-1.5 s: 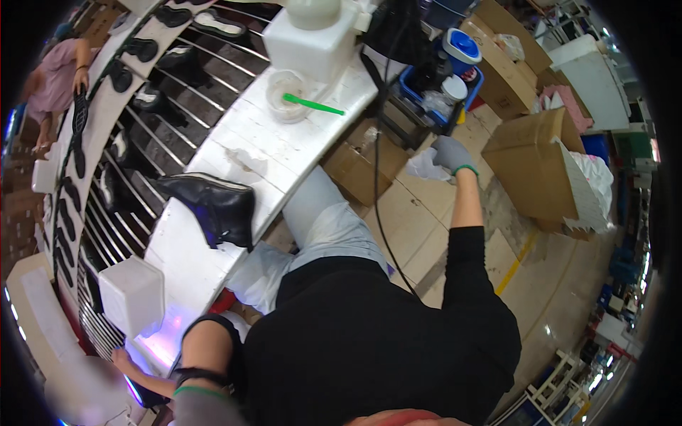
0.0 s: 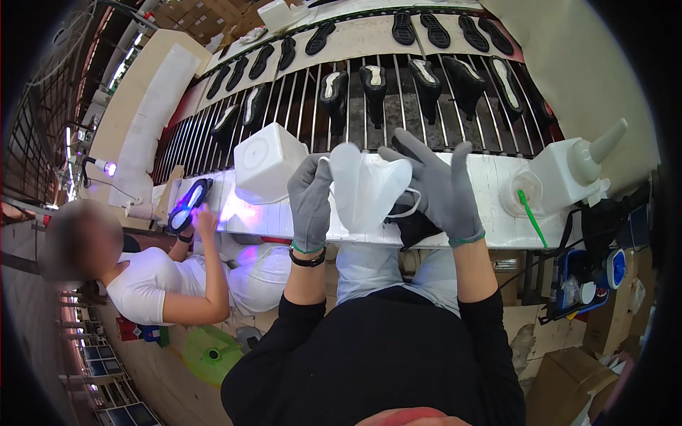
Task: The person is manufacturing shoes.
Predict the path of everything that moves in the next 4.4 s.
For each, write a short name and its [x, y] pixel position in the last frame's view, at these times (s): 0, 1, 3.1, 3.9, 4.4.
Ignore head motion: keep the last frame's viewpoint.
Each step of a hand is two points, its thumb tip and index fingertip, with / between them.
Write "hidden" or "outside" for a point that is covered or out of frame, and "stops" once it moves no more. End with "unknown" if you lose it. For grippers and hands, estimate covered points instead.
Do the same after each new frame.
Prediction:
green-handled glue brush: [531, 216] hidden [532, 207] [531, 203] [545, 202]
black leather ankle boot: [416, 218] [416, 218] [416, 218] [416, 218] [428, 200]
left hand: [323, 159]/[337, 162] [216, 181]/[217, 197] [337, 351]/[364, 347] [445, 334]/[462, 330] [432, 179]/[413, 182]
right hand: [468, 144]/[398, 142] [489, 175]/[488, 191] [540, 211]/[545, 202] [536, 214]/[541, 213] [544, 214]/[536, 199]

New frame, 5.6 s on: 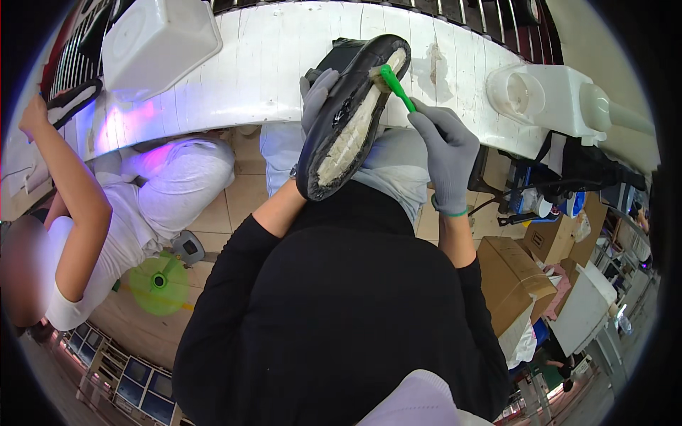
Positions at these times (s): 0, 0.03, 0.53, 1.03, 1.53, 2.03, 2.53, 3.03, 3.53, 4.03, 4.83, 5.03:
green-handled glue brush: [401, 93] [400, 96] [425, 60] [426, 58] [372, 161] [379, 157] [399, 73] [464, 47] [452, 62] [393, 102] [515, 107] [518, 96]
black leather ankle boot: [350, 115] [350, 117] [357, 116] [359, 117] [361, 111] [363, 109] [370, 78] [373, 55] [367, 73] [371, 70] [295, 75] [319, 97]
left hand: [376, 127]/[324, 85] [376, 128]/[324, 86] [380, 128]/[333, 90] [384, 130]/[339, 95] [377, 125]/[342, 82] [382, 135]/[361, 72] [362, 126]/[385, 61] [355, 107]/[381, 50] [351, 122]/[377, 49] [347, 116]/[374, 47] [257, 46]/[300, 37] [290, 57]/[326, 53]
right hand: [410, 131]/[408, 117] [412, 131]/[410, 118] [432, 84]/[434, 76] [435, 85]/[437, 76] [393, 175]/[391, 155] [403, 169]/[404, 144] [438, 91]/[439, 63] [477, 82]/[482, 62] [466, 109]/[475, 83] [435, 129]/[432, 105] [518, 125]/[514, 122] [522, 119]/[511, 105]

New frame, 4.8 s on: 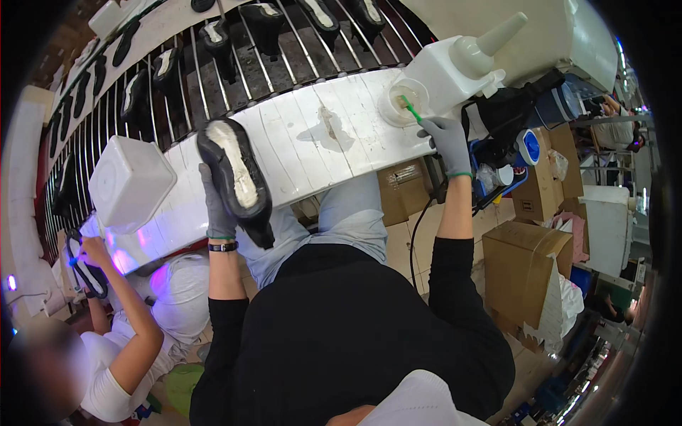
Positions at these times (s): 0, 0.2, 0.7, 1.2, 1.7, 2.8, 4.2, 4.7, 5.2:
green-handled glue brush: [413, 112] [399, 103] [305, 135] [295, 89] [328, 186] [341, 194] [323, 181] [329, 185] [331, 193]
black leather ankle boot: [237, 179] [256, 190] [282, 188] [292, 190] [275, 188] [291, 190] [304, 216] [299, 203] [302, 205]
left hand: [201, 168]/[229, 149] [224, 169]/[249, 155] [254, 160]/[267, 140] [287, 178]/[270, 140] [253, 164]/[271, 152] [263, 139]/[289, 148] [299, 181]/[313, 167] [274, 149]/[298, 158] [281, 155]/[306, 164]
right hand: [423, 125]/[421, 124] [411, 119]/[399, 115] [334, 142]/[322, 127] [328, 99]/[319, 87] [354, 179]/[341, 168] [364, 192]/[347, 176] [344, 182]/[330, 168] [351, 174]/[341, 165] [353, 185]/[336, 172]

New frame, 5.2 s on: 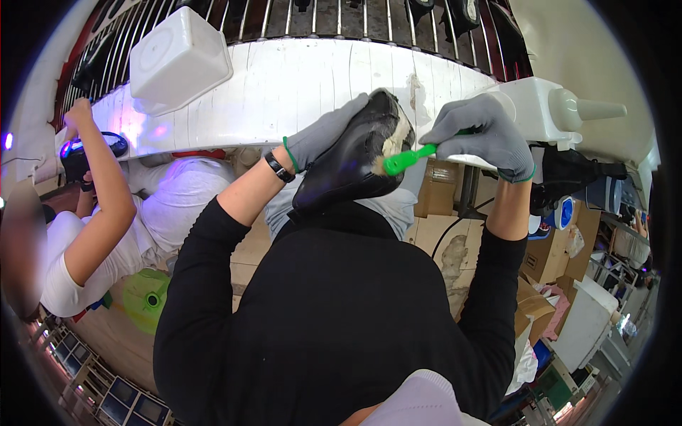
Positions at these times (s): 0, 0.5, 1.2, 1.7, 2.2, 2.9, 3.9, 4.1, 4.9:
green-handled glue brush: [413, 157] [447, 128] [442, 123] [445, 124] [454, 136] [446, 131] [495, 122] [491, 123] [418, 124]
black leather ankle boot: [360, 154] [329, 108] [308, 73] outside outside [161, 4] hidden hidden hidden
black leather ankle boot: hidden outside outside outside outside outside [364, 83] [368, 99] [340, 137]
left hand: [365, 97]/[380, 118] [332, 65]/[333, 75] [297, 115]/[285, 87] [112, 21]/[127, 15] [160, 8]/[151, 9] outside [359, 139]/[367, 120] [369, 101]/[356, 77] [356, 146]/[335, 106]
right hand: [439, 160]/[429, 139] [447, 141]/[439, 142] [439, 131]/[428, 133] [442, 132]/[431, 131] [447, 142]/[439, 141] [443, 137]/[431, 138] [499, 137]/[502, 140] [498, 135]/[503, 138] [429, 147]/[422, 136]

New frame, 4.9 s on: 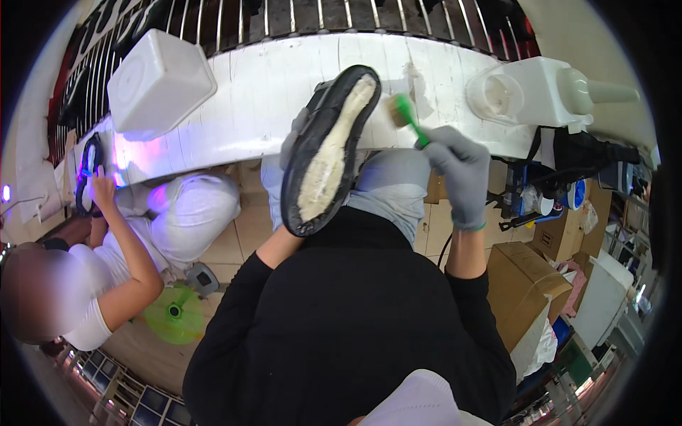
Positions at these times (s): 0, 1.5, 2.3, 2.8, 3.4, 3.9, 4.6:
green-handled glue brush: [412, 122] [388, 110] [380, 152] [375, 154] [412, 47] [507, 105] [501, 106]
black leather ankle boot: [328, 149] [340, 152] [340, 158] [348, 137] [376, 98] [305, 79] [303, 130]
left hand: [349, 153]/[320, 115] [364, 152]/[327, 130] [367, 154]/[344, 110] [353, 171]/[365, 104] [348, 124]/[366, 102] [294, 116]/[300, 68] [270, 97]/[316, 99]
right hand: [427, 147]/[419, 135] [410, 132]/[408, 123] [408, 171]/[405, 153] [408, 164]/[405, 139] [453, 77]/[445, 53] [512, 121]/[516, 112] [502, 123]/[494, 111]

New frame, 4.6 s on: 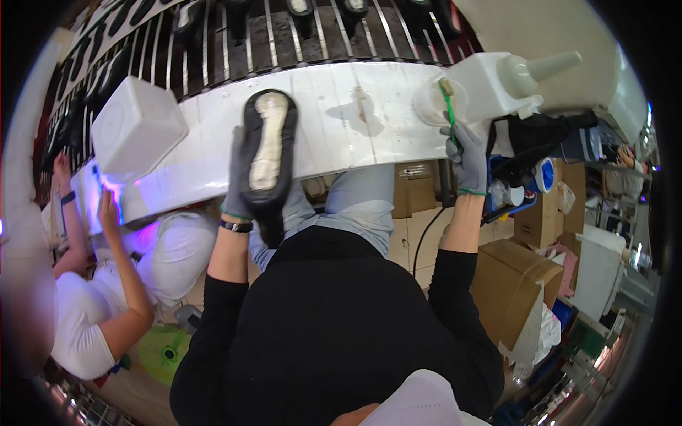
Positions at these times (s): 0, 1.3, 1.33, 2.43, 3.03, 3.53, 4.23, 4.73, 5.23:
green-handled glue brush: [450, 110] [355, 111] [357, 115] [348, 130] [365, 182] [355, 173] [354, 167] [362, 176] [353, 155]
black leather ankle boot: [267, 160] [316, 171] [315, 173] [309, 157] [326, 188] [320, 213] [317, 188] [314, 179] [318, 184]
left hand: [238, 134]/[279, 132] [310, 141]/[314, 130] [307, 139]/[314, 131] [286, 112]/[305, 118] [323, 129]/[348, 141] [333, 201]/[369, 201] [316, 129]/[340, 136] [305, 118]/[329, 131] [316, 126]/[337, 137]
right hand: [452, 125]/[444, 116] [385, 112]/[373, 100] [386, 116]/[374, 104] [381, 138]/[370, 125] [390, 182]/[376, 164] [377, 168]/[359, 154] [382, 166]/[367, 148] [389, 175]/[374, 159] [384, 158]/[370, 147]

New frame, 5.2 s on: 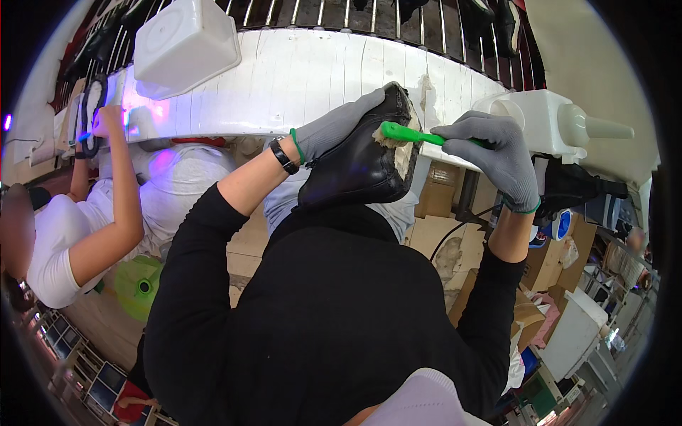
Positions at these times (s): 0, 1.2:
green-handled glue brush: [419, 136] [457, 153]
black leather ankle boot: [364, 154] [339, 98]
left hand: [383, 96]/[396, 114] [349, 58]/[340, 62]
right hand: [449, 150]/[438, 134] [462, 164]/[453, 152]

